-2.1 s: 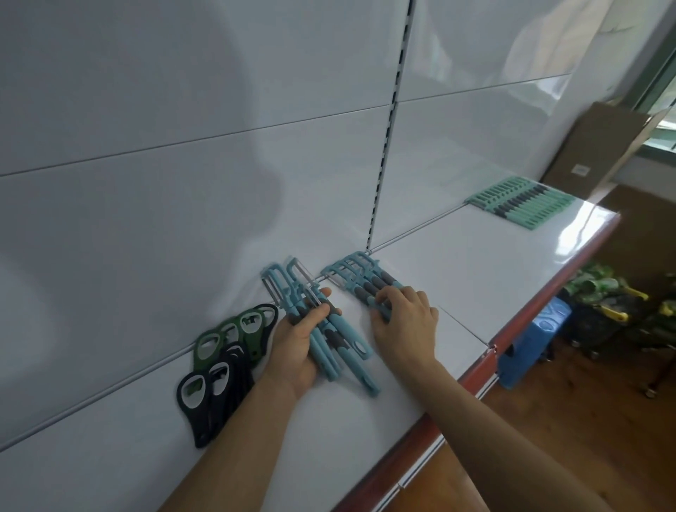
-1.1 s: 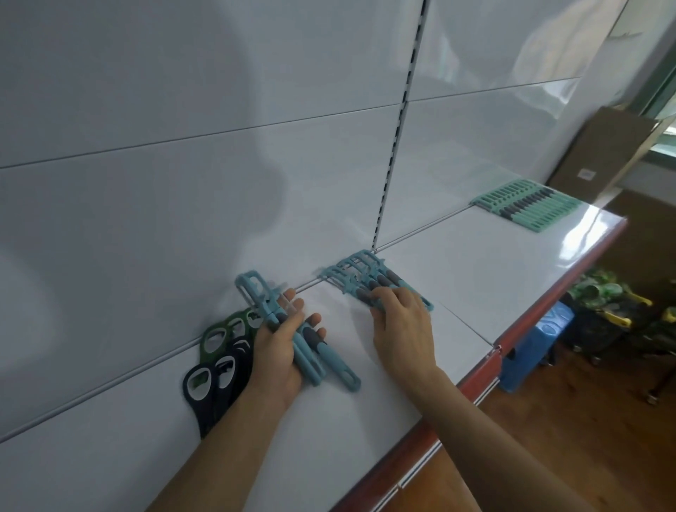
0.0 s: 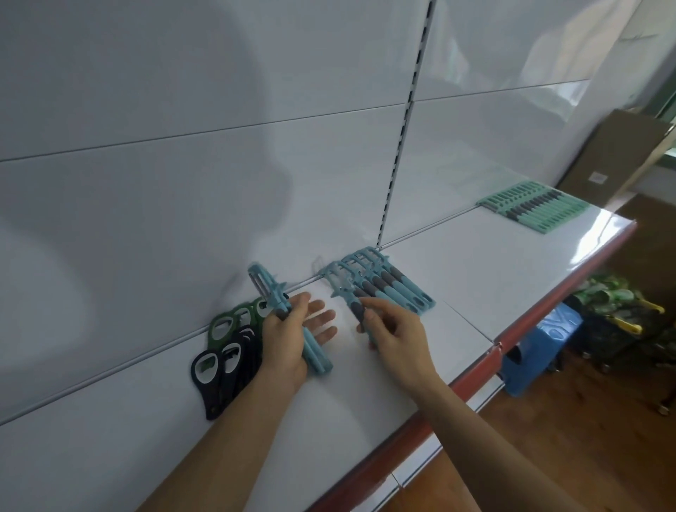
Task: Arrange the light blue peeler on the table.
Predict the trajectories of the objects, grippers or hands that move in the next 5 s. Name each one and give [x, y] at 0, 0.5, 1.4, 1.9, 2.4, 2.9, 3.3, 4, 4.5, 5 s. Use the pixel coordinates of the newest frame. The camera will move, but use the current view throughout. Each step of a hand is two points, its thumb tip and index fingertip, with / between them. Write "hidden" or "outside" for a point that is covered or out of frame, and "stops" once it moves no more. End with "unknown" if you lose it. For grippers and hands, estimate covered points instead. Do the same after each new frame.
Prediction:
light blue peeler: [292, 317] [296, 324] [314, 317] [349, 299] [343, 303] stops
light blue peeler: [286, 321] [284, 326] [287, 327] [285, 325] [295, 329] [313, 316] [334, 310] [332, 314] stops
left hand: [308, 297]/[314, 297] [305, 316]/[297, 312] [315, 311]/[316, 303] [305, 305]/[301, 306] [296, 313]/[297, 314] [307, 309]/[315, 304] [308, 336]/[311, 311] [343, 327]/[320, 296] [350, 328]/[328, 299] [345, 333]/[324, 306]
right hand: [372, 311]/[359, 301] [360, 304]/[357, 294] [328, 323]/[338, 322] [360, 320]/[361, 304] [350, 312]/[347, 305] [325, 350]/[332, 331] [351, 323]/[348, 313] [361, 332]/[355, 325] [365, 327]/[363, 316] [369, 321]/[363, 313]

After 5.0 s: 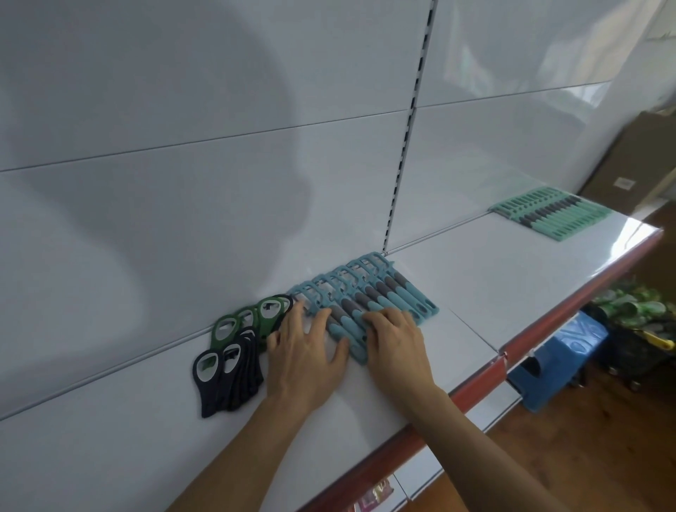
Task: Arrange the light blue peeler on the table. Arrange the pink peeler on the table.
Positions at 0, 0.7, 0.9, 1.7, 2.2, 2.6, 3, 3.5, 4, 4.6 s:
left hand: [344, 337]/[325, 309] [343, 336]/[324, 308] [343, 334]/[325, 306] [342, 339]/[319, 308] [370, 334]/[346, 303] [138, 429]/[104, 386] unknown
right hand: [369, 326]/[364, 318] [396, 327]/[386, 319] [394, 327]/[386, 314] [415, 311]/[406, 295] [397, 316]/[387, 298] [254, 341]/[245, 313] outside outside outside unknown

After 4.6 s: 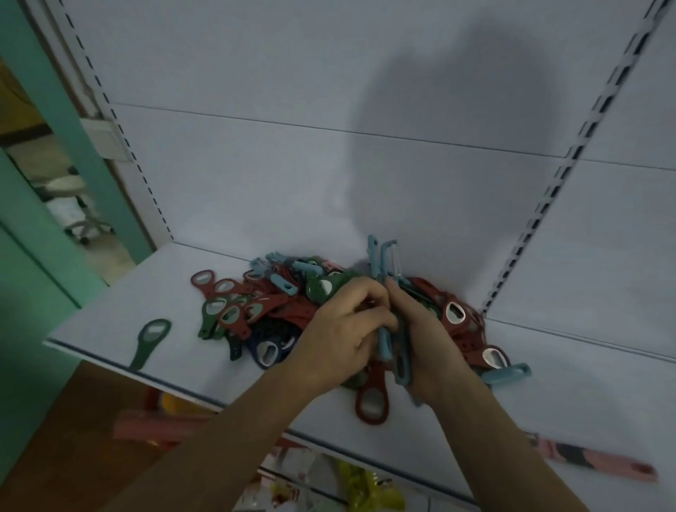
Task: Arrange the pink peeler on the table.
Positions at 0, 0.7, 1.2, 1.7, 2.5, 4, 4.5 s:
bunch of light blue peelers: [389, 311] [285, 254] [300, 219] [465, 276] [461, 263] [631, 377] [603, 371]
pink peeler: [576, 455] [576, 455] [576, 455] [576, 455] [576, 455] [576, 455] [566, 375]
left hand: [374, 315]/[388, 320] [289, 280]/[281, 279] [261, 256]/[252, 243] [370, 263]/[389, 254] [417, 233]/[415, 229] [548, 333]/[535, 314] [567, 385]/[560, 379]
right hand: [385, 279]/[352, 285] [298, 272]/[304, 258] [282, 227]/[291, 238] [444, 269]/[444, 275] [425, 289]/[450, 266] [597, 390]/[604, 378] [587, 414]/[602, 379]

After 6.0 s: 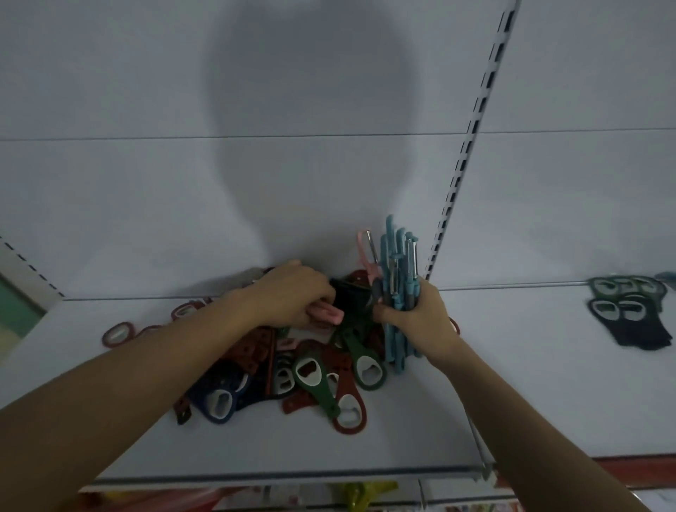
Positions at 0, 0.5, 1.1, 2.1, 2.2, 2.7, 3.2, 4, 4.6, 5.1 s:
bunch of light blue peelers: [399, 290] [392, 272] [485, 295] outside outside outside outside outside outside outside
pink peeler: [375, 280] [370, 259] [473, 268] outside outside outside outside outside hidden hidden
pink peeler: [325, 312] [293, 246] [418, 226] outside outside outside outside outside [656, 262] outside
pink peeler: hidden [284, 241] [404, 239] outside outside outside outside outside [645, 298] outside
stack of green and navy bottle openers: [630, 309] [630, 309] [630, 309] [630, 309] [630, 309] [630, 309] [630, 309] [584, 304] [427, 316] [429, 302]
left hand: [327, 321]/[320, 309] [297, 222]/[308, 218] [395, 220]/[391, 197] outside outside outside outside [667, 299]/[640, 283] [512, 300]/[508, 277] outside
right hand: [375, 312]/[383, 295] [365, 293]/[373, 274] [442, 289]/[446, 279] outside outside outside outside outside [652, 275]/[644, 256] outside

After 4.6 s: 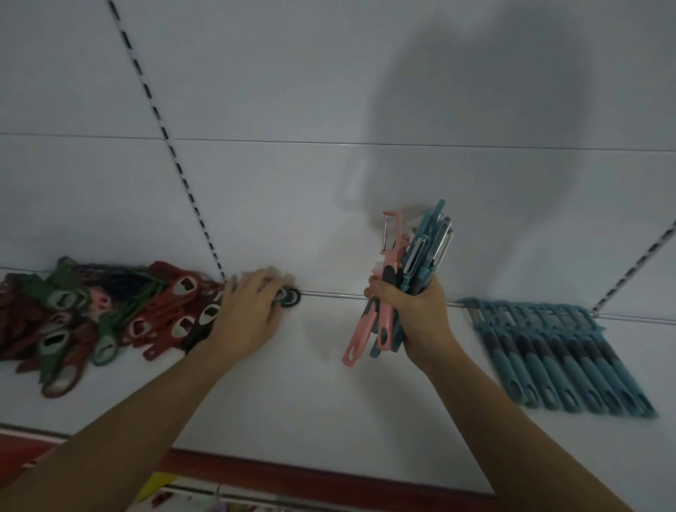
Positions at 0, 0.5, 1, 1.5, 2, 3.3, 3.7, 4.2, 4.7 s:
bunch of light blue peelers: [418, 269] [450, 280] [664, 307] outside outside outside outside outside outside
pink peeler: [389, 280] [429, 295] [675, 348] outside outside outside outside outside outside
pink peeler: [370, 315] [427, 329] [630, 363] outside hidden hidden hidden hidden hidden
stack of green and navy bottle openers: [232, 314] [255, 302] [255, 302] [255, 302] [255, 302] hidden hidden hidden hidden
left hand: [280, 305]/[286, 282] [466, 309]/[455, 279] outside outside outside outside outside outside outside
right hand: [371, 292]/[388, 273] [418, 293]/[435, 277] [624, 332]/[635, 298] outside outside outside outside outside outside

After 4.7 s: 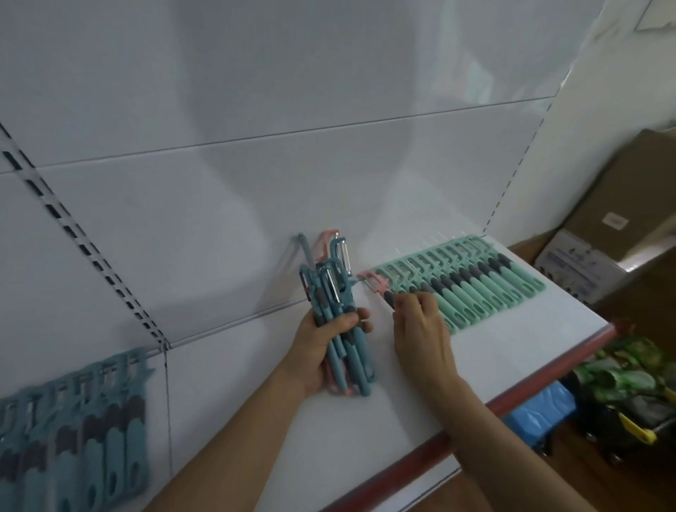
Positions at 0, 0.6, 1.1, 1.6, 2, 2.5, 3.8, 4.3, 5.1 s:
bunch of light blue peelers: [336, 319] [332, 334] [309, 354] [308, 351] [315, 340] [314, 341] [314, 348] [307, 343] [290, 341]
pink peeler: [331, 301] [334, 308] [288, 373] [330, 311] [388, 301] [382, 303] [382, 314] stops
pink peeler: hidden hidden hidden hidden hidden hidden [287, 322] [312, 304] [363, 337]
left hand: [359, 321]/[357, 308] [351, 340]/[356, 329] [307, 351]/[313, 340] [333, 347]/[308, 317] [334, 335]/[327, 323] [333, 338]/[331, 325] [337, 356]/[314, 308] [331, 344]/[300, 290] [317, 332]/[308, 313]
right hand: [401, 314]/[400, 306] [376, 303]/[375, 296] [317, 321]/[326, 321] [342, 316]/[320, 304] [395, 317]/[391, 301] [389, 309]/[387, 308] [321, 301]/[295, 322] [309, 295]/[311, 299] [356, 331]/[363, 316]

